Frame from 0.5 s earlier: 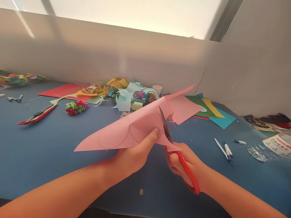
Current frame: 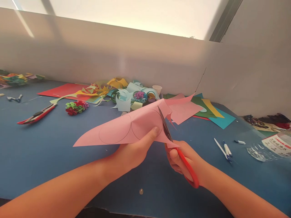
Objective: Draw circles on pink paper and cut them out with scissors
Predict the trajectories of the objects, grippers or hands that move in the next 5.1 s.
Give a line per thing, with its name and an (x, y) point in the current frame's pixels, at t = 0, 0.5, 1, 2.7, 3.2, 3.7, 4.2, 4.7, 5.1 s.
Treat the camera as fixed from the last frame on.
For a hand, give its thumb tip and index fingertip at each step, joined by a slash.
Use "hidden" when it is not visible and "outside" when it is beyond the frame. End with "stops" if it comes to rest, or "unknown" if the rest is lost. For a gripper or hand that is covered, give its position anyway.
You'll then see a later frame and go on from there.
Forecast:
pink paper sheet with drawn circles: (135, 123) (136, 122) (136, 113) (125, 105) (124, 102) (123, 101) (123, 98) (123, 98) (127, 99)
left hand: (159, 126)/(157, 118) (159, 125)/(159, 123) (151, 117)/(151, 118) (149, 114)/(148, 114) (148, 112)/(147, 113) (148, 112)/(147, 112) (148, 111)/(147, 106) (148, 111)/(146, 111) (149, 111)/(149, 111)

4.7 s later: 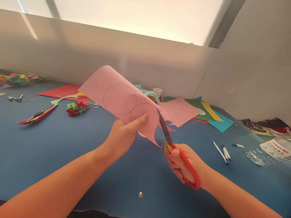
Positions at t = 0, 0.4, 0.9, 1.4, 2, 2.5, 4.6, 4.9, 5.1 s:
pink paper sheet with drawn circles: (125, 101) (129, 101) (128, 99) (126, 97) (130, 98) (135, 101) (134, 104) stops
left hand: (149, 113)/(147, 114) (150, 113)/(150, 113) (150, 113)/(150, 110) (155, 118)/(154, 109) (158, 123)/(158, 114) (161, 129)/(160, 116) (162, 133)/(158, 119) stops
right hand: (170, 148)/(176, 161) (169, 150)/(175, 162) (169, 149)/(176, 161) (176, 150)/(173, 161) (172, 151)/(172, 158) (170, 148)/(171, 156) unknown

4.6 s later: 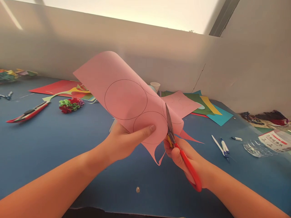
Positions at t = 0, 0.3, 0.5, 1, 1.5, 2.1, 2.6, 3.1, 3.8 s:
pink paper sheet with drawn circles: (129, 99) (130, 98) (130, 99) (132, 99) (133, 99) (134, 100) (134, 99) (134, 100) (136, 100)
left hand: (160, 129)/(156, 115) (159, 128)/(156, 115) (159, 127)/(156, 116) (160, 128)/(156, 115) (160, 127)/(156, 115) (154, 125)/(155, 112) (156, 125)/(156, 112) (155, 126)/(157, 109) (151, 126)/(154, 114)

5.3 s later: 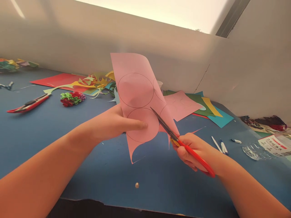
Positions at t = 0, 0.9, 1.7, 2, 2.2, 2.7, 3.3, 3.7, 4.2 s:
pink paper sheet with drawn circles: (140, 97) (139, 94) (138, 99) (139, 96) (140, 93) (140, 97) (161, 97) (171, 106) (174, 103)
red-handled scissors: (178, 142) (180, 142) (179, 144) (179, 143) (178, 140) (179, 148) (176, 154) (173, 157) (171, 156)
left hand: (150, 125)/(158, 116) (147, 128)/(160, 112) (147, 128)/(157, 117) (149, 118)/(154, 106) (145, 100)/(130, 65) (149, 118)/(149, 85) (143, 127)/(157, 97) (142, 133)/(162, 105) (143, 136)/(164, 107)
right hand: (171, 150)/(185, 157) (173, 150)/(187, 157) (177, 151)/(188, 157) (176, 149)/(187, 156) (174, 146)/(184, 155) (177, 157)/(181, 158) unknown

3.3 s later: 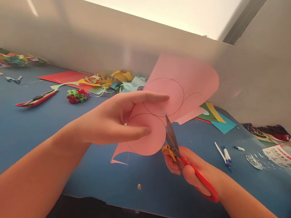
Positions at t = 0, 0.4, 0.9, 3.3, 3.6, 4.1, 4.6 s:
pink paper sheet with drawn circles: (173, 100) (181, 109) (185, 106) (182, 123) (182, 122) stops
red-handled scissors: (181, 157) (179, 161) (178, 159) (180, 149) stops
left hand: (153, 129)/(169, 100) (151, 134)/(172, 108) (151, 137)/(174, 110) (154, 123)/(167, 122) (153, 123)/(167, 122) stops

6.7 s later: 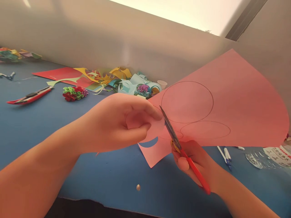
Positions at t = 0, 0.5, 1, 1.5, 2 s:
pink paper sheet with drawn circles: (209, 109) (210, 110) (202, 112) (191, 114) (167, 104)
red-handled scissors: (180, 150) (182, 151) (182, 151) (183, 150) (184, 137)
left hand: (141, 125)/(160, 123) (142, 126)/(162, 125) (141, 128)/(160, 127) (143, 123)/(161, 116) (157, 111)/(146, 117)
right hand: (175, 159)/(186, 160) (173, 163)/(188, 161) (169, 164)/(189, 160) (178, 157)/(190, 159) (181, 143)/(181, 149)

